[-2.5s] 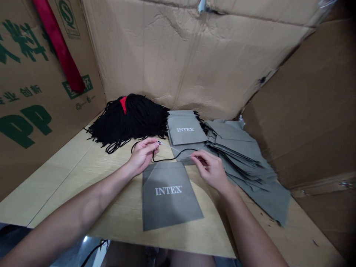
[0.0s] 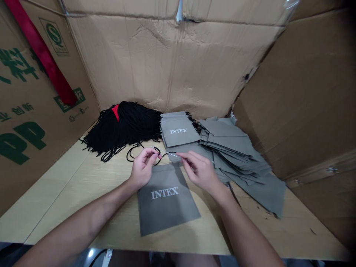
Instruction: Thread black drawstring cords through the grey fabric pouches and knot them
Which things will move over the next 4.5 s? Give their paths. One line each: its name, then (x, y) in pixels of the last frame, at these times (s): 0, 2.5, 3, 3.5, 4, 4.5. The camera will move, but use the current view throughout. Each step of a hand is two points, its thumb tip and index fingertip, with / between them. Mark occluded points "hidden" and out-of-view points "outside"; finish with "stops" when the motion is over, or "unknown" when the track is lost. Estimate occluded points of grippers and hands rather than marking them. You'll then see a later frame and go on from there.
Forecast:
grey INTEX fabric pouch: (166, 198) (145, 194) (146, 196) (145, 201) (140, 201) (142, 198)
long metal threading needle: (177, 156) hidden (219, 175) (214, 174) (208, 175) (208, 177)
black drawstring cord: (163, 156) hidden (183, 191) (183, 192) (184, 198) (184, 199)
left hand: (156, 154)/(157, 154) (168, 175)/(167, 166) (167, 176)/(164, 168) (163, 171)/(162, 168) (166, 174)/(165, 171) (164, 169)/(165, 167)

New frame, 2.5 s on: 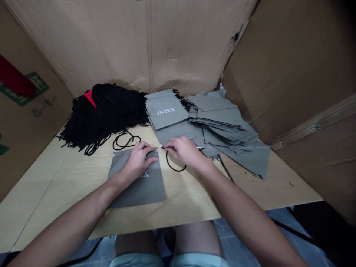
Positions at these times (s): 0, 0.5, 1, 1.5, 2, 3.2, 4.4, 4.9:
grey INTEX fabric pouch: (138, 179) (139, 181) (139, 186) (132, 187) (134, 185) (135, 184) (134, 184) (137, 184)
long metal threading needle: hidden (209, 149) (204, 149) (198, 151) stops
black drawstring cord: hidden (175, 171) (175, 171) (177, 177) stops
left hand: (158, 158)/(158, 149) (158, 159)/(155, 152) (154, 155)/(152, 152) (156, 157)/(155, 154) (154, 153)/(155, 150) stops

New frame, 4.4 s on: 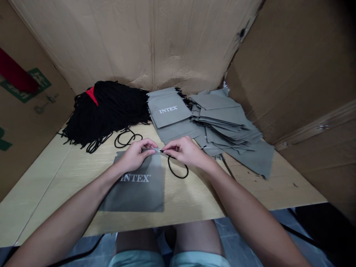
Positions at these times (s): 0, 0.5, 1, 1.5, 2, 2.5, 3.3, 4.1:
grey INTEX fabric pouch: (136, 182) (139, 182) (138, 181) (136, 178) (134, 175) (137, 177) (141, 179) (144, 180)
long metal threading needle: (200, 152) (200, 153) (202, 154) (202, 155) (183, 150) (183, 150) (165, 146) (160, 147)
black drawstring cord: (179, 177) (178, 177) (178, 176) (176, 174) (172, 169) (168, 167) (172, 160) (167, 153)
right hand: (165, 152)/(161, 153) (163, 152)/(160, 153) (161, 154)/(161, 155) (162, 153)/(159, 154) (169, 148)/(171, 148) (163, 149)/(162, 151) (169, 147)/(170, 143) (167, 148)/(170, 145)

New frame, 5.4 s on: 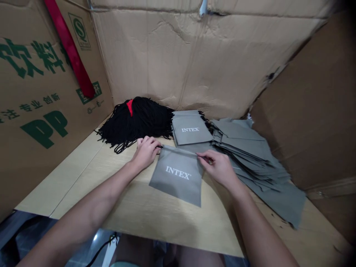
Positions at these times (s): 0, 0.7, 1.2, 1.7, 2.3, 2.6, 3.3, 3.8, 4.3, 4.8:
grey INTEX fabric pouch: (178, 175) (179, 175) (175, 172) (177, 172) (183, 178) (191, 193) (191, 192) (190, 190) (184, 171) (181, 172)
long metal threading needle: (179, 151) (178, 150) (176, 146) (177, 146) (180, 150) (177, 162) (178, 162) (178, 159) (181, 145) (180, 146)
black drawstring cord: (160, 147) (156, 150) (155, 147) (155, 143) (156, 152) (156, 175) (157, 173) (157, 171) (163, 146) (160, 146)
black drawstring cord: (150, 147) (150, 147) (150, 147) (150, 147) (150, 147) (154, 148) (150, 146) (144, 171) (143, 175) (143, 176)
left hand: (160, 147)/(161, 147) (155, 140)/(155, 142) (159, 142)/(153, 138) (160, 144)/(156, 143) (149, 132)/(149, 137) (154, 141)/(152, 141) (147, 130)/(145, 127) (154, 147)/(157, 142) (157, 142)/(157, 142) (159, 142)/(157, 140)
right hand: (200, 157)/(196, 157) (202, 158)/(198, 158) (200, 156)/(196, 155) (200, 155)/(197, 154) (204, 157)/(202, 156) (206, 162)/(203, 164) (206, 162)/(203, 163) (206, 160)/(203, 161) (207, 154)/(204, 153) (204, 155)/(201, 154)

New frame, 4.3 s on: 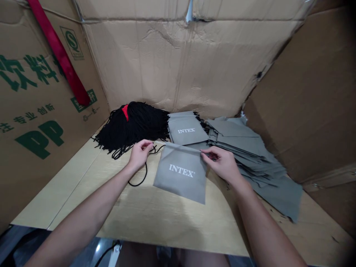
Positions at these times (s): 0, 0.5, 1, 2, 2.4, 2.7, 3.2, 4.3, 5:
grey INTEX fabric pouch: (182, 172) (179, 173) (179, 173) (177, 174) (172, 171) (165, 165) (152, 153) (161, 155) (146, 169)
long metal threading needle: (177, 147) (176, 147) (176, 147) (175, 149) (177, 148) (184, 149) (198, 143) (219, 124) (210, 127)
black drawstring cord: (160, 149) (157, 149) (157, 149) (156, 151) (176, 154) (190, 156) (187, 157) (186, 183) (179, 190)
black drawstring cord: (141, 179) (141, 180) (141, 180) (144, 177) (141, 179) (136, 175) (174, 144) (188, 166) (185, 173)
left hand: (154, 145)/(154, 145) (155, 145)/(154, 143) (154, 144)/(153, 142) (156, 144)/(152, 145) (158, 148)/(154, 142) (152, 144)/(151, 140) (136, 136)/(135, 133) (141, 146)/(141, 147) (112, 177)/(126, 177)
right hand: (203, 154)/(200, 154) (200, 155)/(198, 155) (201, 155)/(198, 154) (198, 156)/(196, 156) (200, 155)/(200, 155) (204, 153)/(205, 156) (222, 148)/(223, 150) (236, 140)/(235, 143) (228, 142)/(226, 144)

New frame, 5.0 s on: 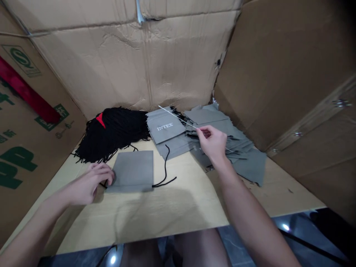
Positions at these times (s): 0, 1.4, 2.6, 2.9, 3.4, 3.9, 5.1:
grey INTEX fabric pouch: (132, 171) (123, 173) stops
long metal threading needle: (181, 119) (164, 140) (161, 146) (162, 145) (163, 146) (162, 143) (172, 158)
black drawstring cord: (166, 167) (160, 170) (155, 168) (155, 168) (155, 168) (150, 167) (156, 172)
left hand: (94, 188)/(109, 185) (145, 147)/(145, 146) (139, 147)/(138, 145) (139, 145)/(138, 144) (139, 145)/(137, 145) (138, 145)/(137, 147) (160, 164)/(162, 162)
right hand: (198, 129)/(198, 132) (183, 142)/(183, 143) (179, 146)/(181, 148) (179, 146)/(181, 148) (180, 145)/(182, 147) (181, 144)/(182, 145) (163, 160)/(157, 157)

